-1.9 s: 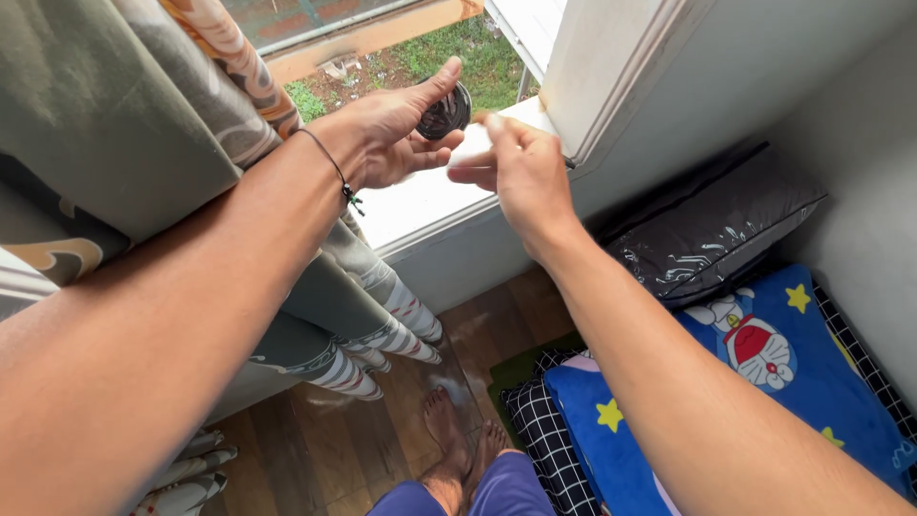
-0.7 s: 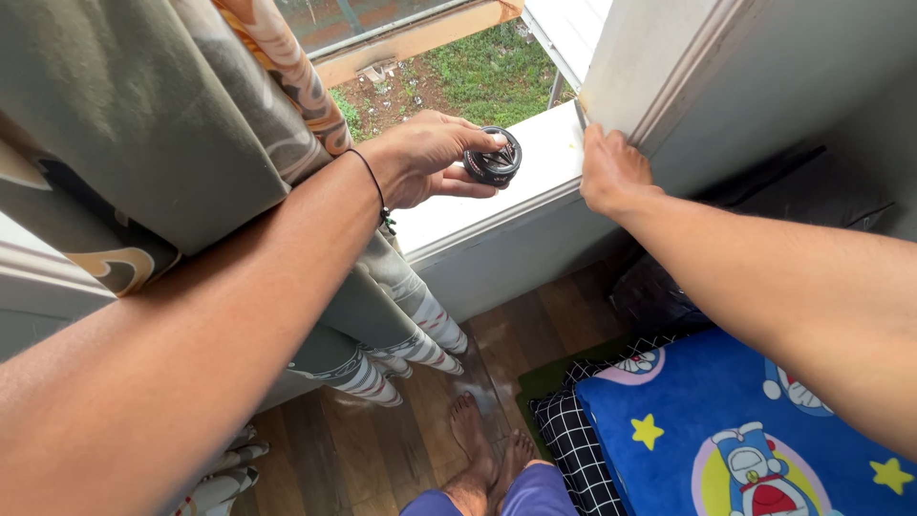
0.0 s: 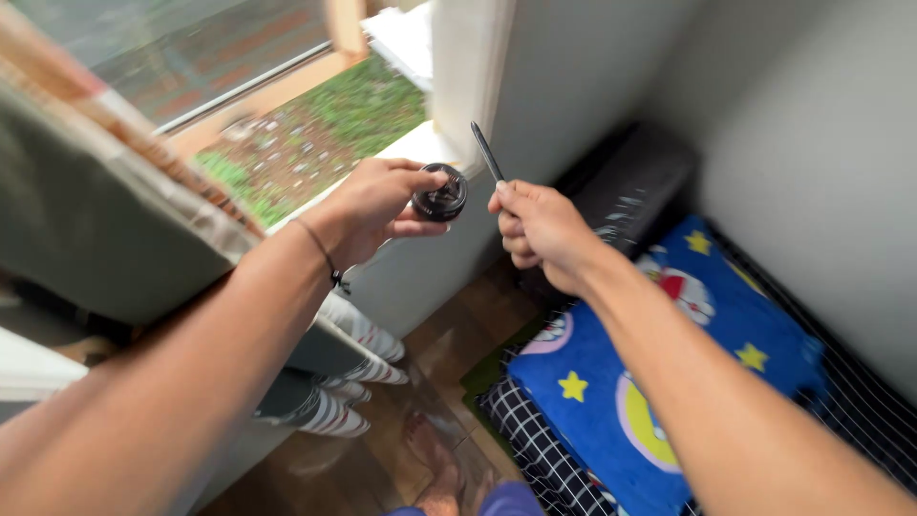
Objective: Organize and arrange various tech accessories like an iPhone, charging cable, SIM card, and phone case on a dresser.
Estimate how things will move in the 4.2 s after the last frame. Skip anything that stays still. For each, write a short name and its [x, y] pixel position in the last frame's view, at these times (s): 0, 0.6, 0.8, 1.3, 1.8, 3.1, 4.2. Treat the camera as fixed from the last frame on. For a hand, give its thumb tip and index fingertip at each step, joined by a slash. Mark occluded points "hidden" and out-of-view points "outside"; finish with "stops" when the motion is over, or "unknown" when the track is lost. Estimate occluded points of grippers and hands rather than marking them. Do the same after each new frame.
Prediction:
round black tin: [438, 192] [862, 498] outside hidden hidden hidden hidden
left hand: [441, 176]/[446, 182] outside/[891, 485] outside unknown
right hand: [499, 190]/[497, 212] outside outside unknown

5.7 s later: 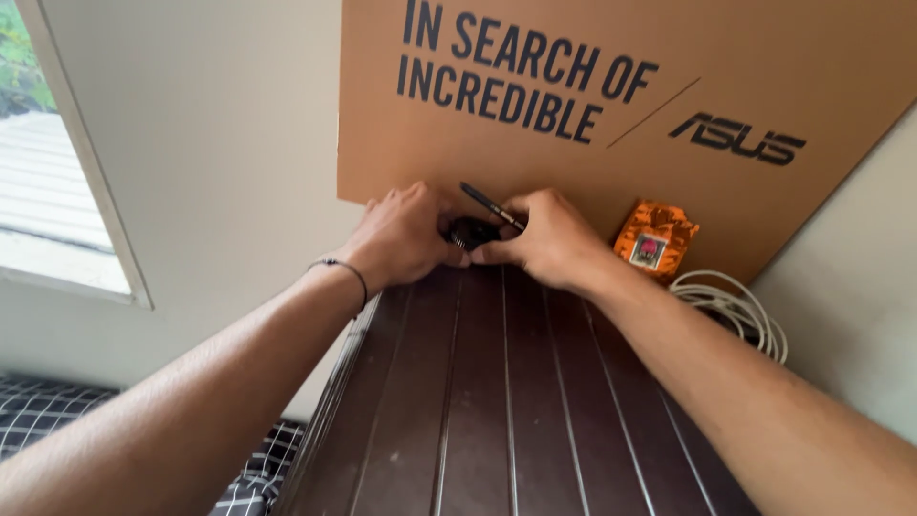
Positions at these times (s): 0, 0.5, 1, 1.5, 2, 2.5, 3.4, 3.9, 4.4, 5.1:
round black tin: [471, 234] [481, 250] [479, 258] [478, 266] [475, 276] [475, 276] hidden hidden hidden hidden
black pen: [496, 209] [520, 204] [565, 267] [560, 325] [572, 393] [572, 393] hidden hidden hidden hidden
left hand: [461, 261]/[462, 221] [474, 264]/[460, 197] [537, 267]/[535, 246] [520, 305]/[525, 309] [488, 345]/[483, 319] outside unknown
right hand: [480, 262]/[498, 237] [510, 224]/[524, 210] [586, 280]/[574, 262] [583, 333]/[577, 313] [569, 363]/[578, 319] outside unknown

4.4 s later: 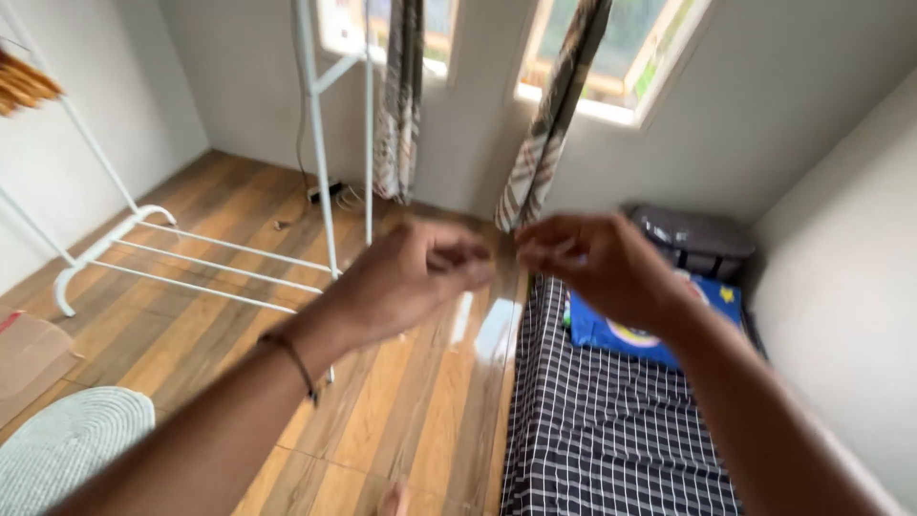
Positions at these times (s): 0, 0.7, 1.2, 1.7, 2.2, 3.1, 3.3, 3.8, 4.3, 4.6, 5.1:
flat dark gray stick device: hidden hidden hidden hidden hidden [440, 52] [443, 56] [443, 58] [436, 27] outside [358, 48]
left hand: [494, 267]/[487, 260] [474, 36]/[470, 42] outside/[427, 6] outside/[428, 4] [442, 19]/[441, 18] [432, 52]/[428, 48] [436, 56]/[431, 53] [444, 48]/[435, 49] [425, 27]/[418, 21] outside [365, 36]/[364, 51]
right hand: [523, 264]/[514, 251] [491, 52]/[492, 54] [441, 14]/[440, 18] [434, 3]/[435, 9] [435, 27]/[440, 29] [441, 55]/[447, 51] [443, 60]/[451, 56] [445, 64]/[451, 65] [430, 25]/[433, 31] outside [360, 34]/[364, 55]

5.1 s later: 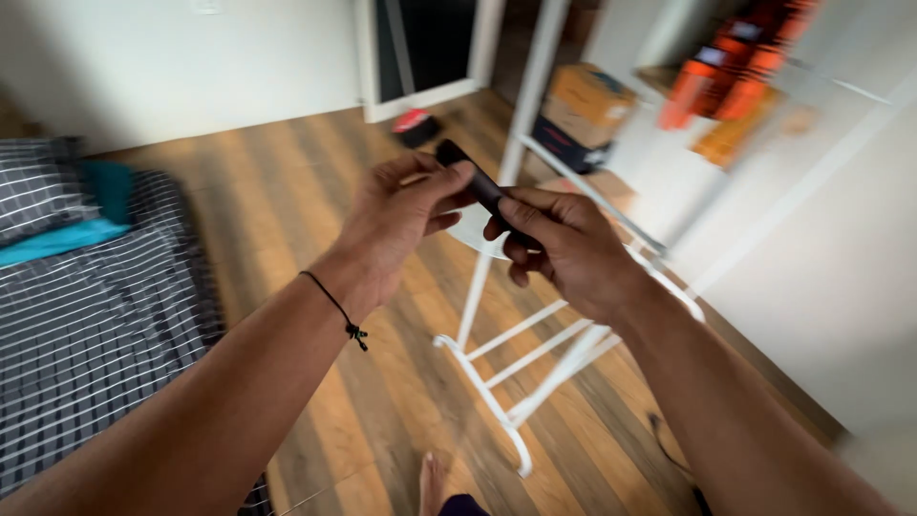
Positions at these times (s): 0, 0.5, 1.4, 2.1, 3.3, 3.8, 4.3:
flat dark gray stick device: [484, 191] [306, 101] outside outside outside outside outside
left hand: [469, 167]/[463, 178] [283, 74]/[294, 79] outside outside outside outside outside
right hand: [505, 199]/[488, 218] [329, 105]/[319, 114] outside outside outside outside outside

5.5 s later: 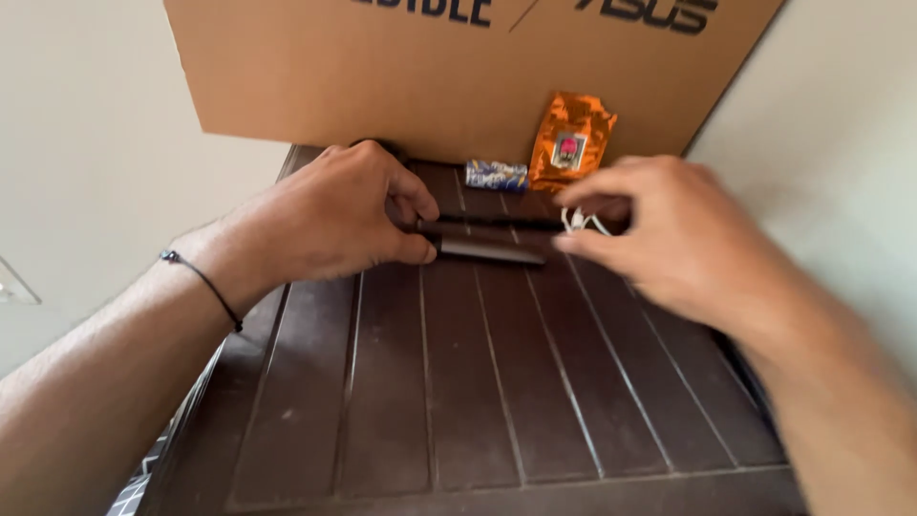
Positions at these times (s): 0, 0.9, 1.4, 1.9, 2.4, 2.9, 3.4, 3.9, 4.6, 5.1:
flat dark gray stick device: [483, 245] [554, 237] stops
coiled white charging cable: [590, 219] [658, 213] [663, 210] [699, 226] [715, 176] stops
black phone case: [779, 380] [779, 380] [779, 380] [779, 380] [806, 359] [766, 339] [729, 322] [717, 288] [914, 325] outside
left hand: [431, 253]/[424, 212] [620, 253]/[646, 227] [625, 232]/[639, 216] [658, 249]/[688, 218] [788, 337]/[851, 342] [712, 313]/[761, 319] [676, 320]/[728, 298] [678, 284]/[693, 259] [899, 264]/[828, 258] outside
right hand: [556, 243]/[560, 200] [675, 248]/[670, 235] [678, 239]/[673, 223] [720, 301]/[748, 278] [766, 395]/[800, 377] [746, 374]/[761, 356] [698, 351]/[743, 333] [690, 321]/[735, 288] [835, 336]/outside outside

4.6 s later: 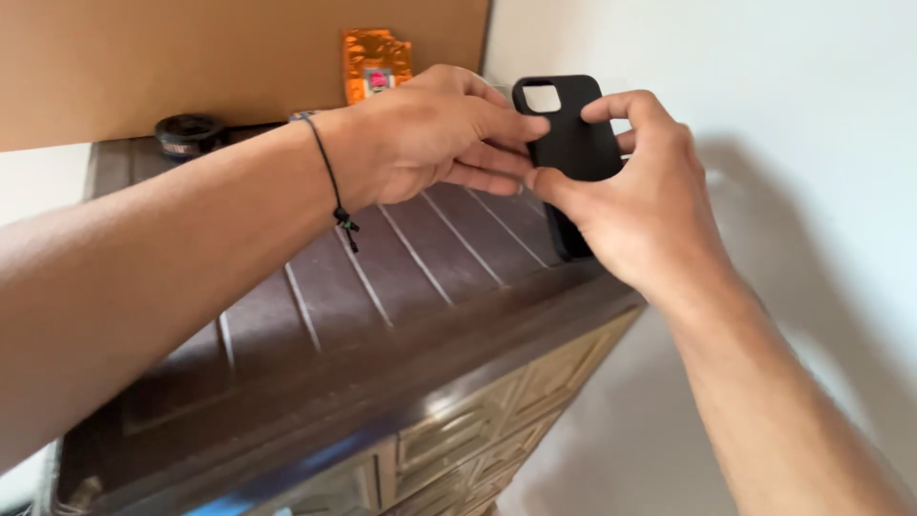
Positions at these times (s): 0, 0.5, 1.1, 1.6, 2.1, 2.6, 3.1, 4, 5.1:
flat dark gray stick device: [311, 178] [311, 178] [311, 178] [311, 178] [311, 178] [311, 178] [311, 178] [280, 199] [398, 146]
black phone case: [572, 161] [671, 231] outside outside outside outside outside hidden hidden
left hand: [542, 123]/[516, 134] [633, 167]/[653, 145] outside outside outside outside [870, 196]/[821, 195] [261, 200]/[262, 154] [307, 134]/[294, 116]
right hand: [534, 185]/[595, 113] [723, 220]/[734, 172] outside outside outside outside [915, 432]/outside [312, 233]/[315, 205] [393, 152]/[405, 138]

